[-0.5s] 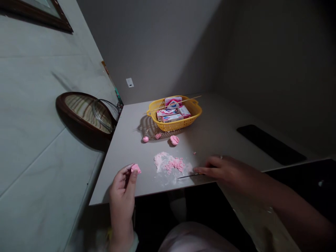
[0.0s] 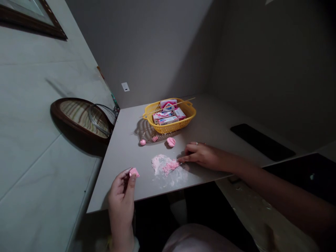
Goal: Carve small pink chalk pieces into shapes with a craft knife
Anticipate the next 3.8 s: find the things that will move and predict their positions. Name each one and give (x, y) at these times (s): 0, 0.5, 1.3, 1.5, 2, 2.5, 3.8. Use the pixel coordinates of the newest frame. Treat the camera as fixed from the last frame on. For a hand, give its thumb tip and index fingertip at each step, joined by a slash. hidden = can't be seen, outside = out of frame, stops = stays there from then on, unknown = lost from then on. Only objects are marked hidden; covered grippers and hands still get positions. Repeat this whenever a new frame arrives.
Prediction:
thin metal craft knife: (177, 167) (177, 180) (159, 178) (162, 160) (192, 171) (169, 156) (164, 171)
pile of pink chalk shavings: (168, 166) (164, 161) (164, 161) (163, 157) stops
right hand: (187, 159)/(177, 162) (186, 174)/(175, 177) (175, 176)/(164, 173) (176, 164)/(167, 159) (201, 162)/(194, 168) (177, 150)/(170, 155) (177, 167)/(170, 168)

